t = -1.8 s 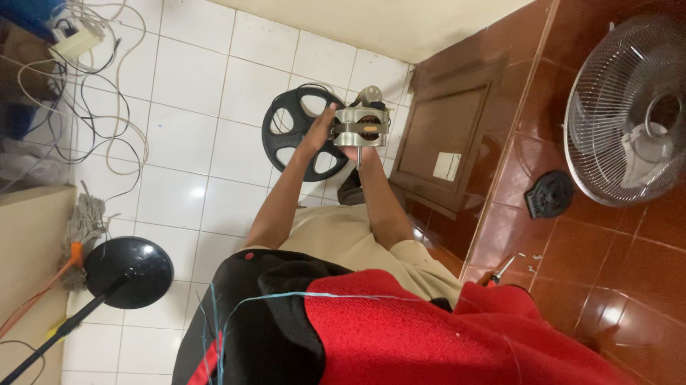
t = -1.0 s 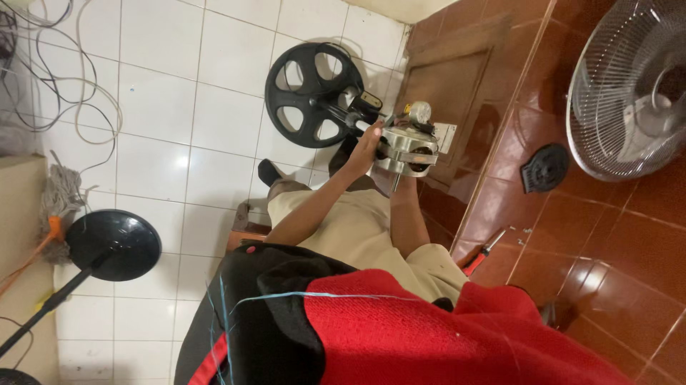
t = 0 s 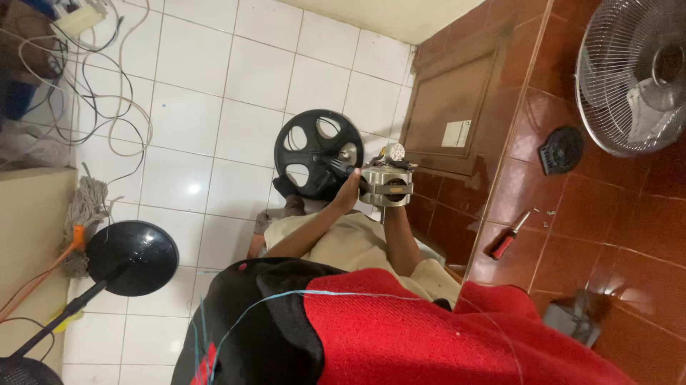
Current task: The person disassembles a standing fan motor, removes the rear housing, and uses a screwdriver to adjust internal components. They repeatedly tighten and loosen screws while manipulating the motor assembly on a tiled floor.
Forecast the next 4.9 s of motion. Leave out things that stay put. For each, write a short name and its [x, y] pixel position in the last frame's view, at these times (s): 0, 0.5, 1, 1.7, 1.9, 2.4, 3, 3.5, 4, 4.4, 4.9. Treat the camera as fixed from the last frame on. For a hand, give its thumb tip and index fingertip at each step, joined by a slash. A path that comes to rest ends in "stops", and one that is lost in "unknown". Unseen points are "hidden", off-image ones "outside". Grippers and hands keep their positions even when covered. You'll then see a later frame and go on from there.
standing fan with exposed motor and black round base: [345, 169] [345, 173] [344, 166] [340, 120] [330, 91] [323, 83] [334, 82] [367, 68] stops
left hand: [357, 173]/[369, 171] [362, 172]/[368, 166] [361, 166]/[360, 157] [343, 139]/[344, 129] [324, 124]/[321, 116] [310, 50]/[310, 40] [330, 61]/[336, 53] [349, 86]/[346, 80] [406, 164]/[405, 160] [426, 191]/[423, 187] [449, 223]/[447, 219]
right hand: [396, 162]/[383, 161] [399, 166]/[385, 166] [395, 158]/[380, 157] [387, 116]/[371, 114] [372, 65]/[357, 65] [353, 50]/[339, 51] [361, 60]/[347, 59] [386, 141]/[375, 143] [413, 178]/[405, 174] [431, 201]/[426, 196] [449, 225]/[446, 221]

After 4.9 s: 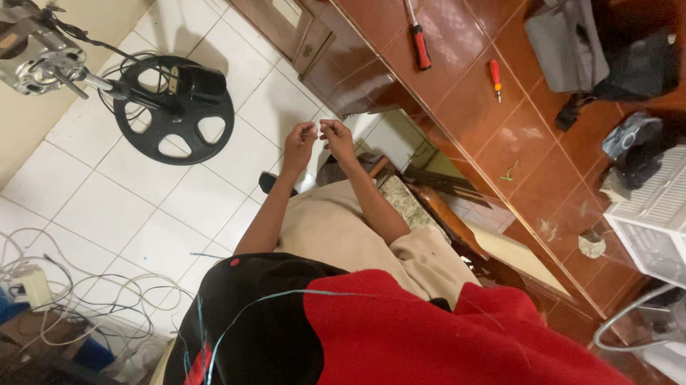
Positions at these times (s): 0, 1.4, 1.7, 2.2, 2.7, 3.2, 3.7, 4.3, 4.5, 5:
standing fan with exposed motor and black round base: [131, 93] [131, 93] [131, 93] [131, 93] [131, 93] [131, 102] [127, 98] [116, 97] [117, 97] [125, 95]
large red and black screwdriver: [417, 32] [372, 54] [308, 95] [229, 145] [192, 101] [189, 95] [199, 89] [180, 90] [176, 90] [171, 78]
left hand: [315, 130]/[314, 126] [354, 66]/[348, 63] [307, 95]/[296, 81] [198, 161]/[194, 154] [101, 120]/[86, 118] [44, 49]/[14, 28] [42, 34]/[24, 24] [31, 34]/[27, 28] [27, 32]/[12, 23] [35, 34]/[31, 27]
right hand: [323, 125]/[320, 123] [382, 58]/[387, 41] [317, 106]/[312, 93] [228, 161]/[222, 159] [173, 107]/[172, 114] [160, 87]/[166, 93] [157, 81]/[157, 90] [133, 92]/[133, 100] [128, 91]/[132, 102] [121, 90]/[131, 82]

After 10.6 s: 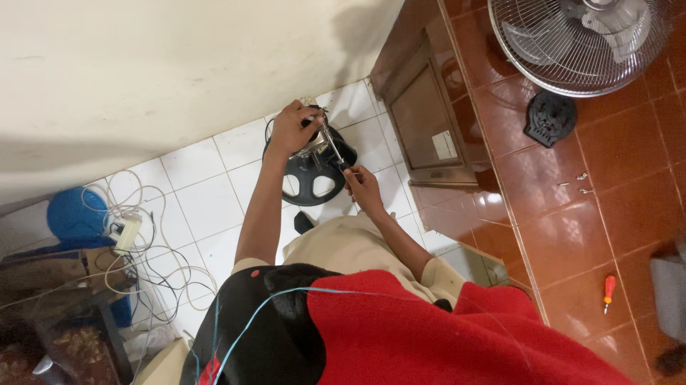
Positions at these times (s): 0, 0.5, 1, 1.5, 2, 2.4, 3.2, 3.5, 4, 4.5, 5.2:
standing fan with exposed motor and black round base: [308, 154] [307, 155] [305, 154] [297, 152] [286, 145] [283, 140] [288, 145] [285, 146] [289, 144] stops
large red and black screwdriver: [342, 165] [342, 166] [341, 165] [342, 157] [348, 155] [341, 152] [338, 150] stops
left hand: [321, 119]/[320, 115] [321, 121]/[318, 117] [321, 120]/[319, 118] [320, 114]/[320, 110] [317, 110]/[317, 108] [314, 106]/[314, 105] [316, 106]/[316, 104] [314, 106]/[315, 104] [313, 107]/[315, 104] [318, 103]/[314, 100] [318, 104]/[314, 104]
right hand: [346, 172]/[345, 175] [353, 166]/[341, 177] [348, 164]/[343, 178] [352, 159]/[344, 163] [365, 166]/[358, 165] [361, 165]/[348, 176] [357, 163]/[345, 165] [346, 165]/[352, 160] [350, 161]/[349, 160] stops

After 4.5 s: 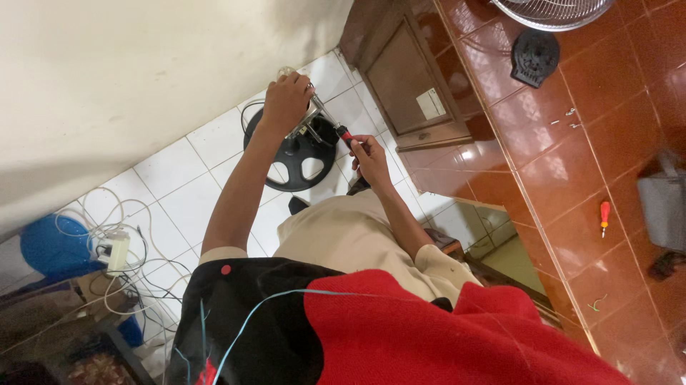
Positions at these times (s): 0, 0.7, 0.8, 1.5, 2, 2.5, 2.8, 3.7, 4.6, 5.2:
standing fan with exposed motor and black round base: [293, 137] [293, 137] [294, 138] [293, 134] [293, 127] [291, 126] [291, 124] [287, 121] [284, 122] [290, 123]
large red and black screwdriver: [342, 132] [342, 131] [341, 133] [339, 131] [341, 126] [338, 125] [337, 126] [333, 126] [320, 101] [325, 94]
left hand: [313, 89]/[308, 87] [313, 91]/[308, 91] [313, 91]/[308, 89] [313, 87]/[307, 86] [311, 86]/[307, 90] [308, 82]/[305, 82] [310, 83]/[306, 87] [292, 83]/[297, 84] [293, 85]/[295, 83] [298, 84]/[302, 81]
right hand: [354, 142]/[352, 141] [353, 143]/[352, 141] [353, 143]/[352, 142] [354, 134]/[350, 134] [355, 131]/[353, 131] [350, 130]/[352, 124] [347, 131]/[343, 130] [329, 131]/[332, 135] [305, 100]/[308, 107] [311, 97]/[314, 104]

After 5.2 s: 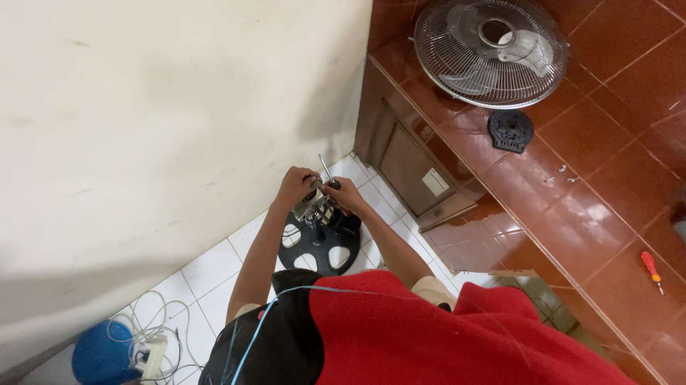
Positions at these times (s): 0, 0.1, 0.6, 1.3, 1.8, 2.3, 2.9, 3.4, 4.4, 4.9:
large red and black screwdriver: [333, 183] [333, 182] [395, 215] [513, 222] [560, 199] [565, 192] [568, 175] [572, 182] [463, 263] [383, 342]
left hand: [312, 178]/[315, 176] [314, 177]/[317, 175] [374, 192]/[372, 188] [498, 210]/[498, 208] [536, 190]/[536, 187] [543, 184]/[544, 181] [552, 171]/[552, 170] [562, 173]/[558, 171] [463, 288]/[455, 275] [391, 345]/[378, 342]
right hand: [322, 186]/[326, 191] [325, 187]/[329, 192] [384, 214]/[384, 218] [504, 216]/[502, 223] [549, 192]/[546, 196] [555, 184]/[552, 189] [558, 169]/[556, 172] [561, 177]/[557, 182] [456, 263]/[453, 265] [377, 348]/[371, 348]

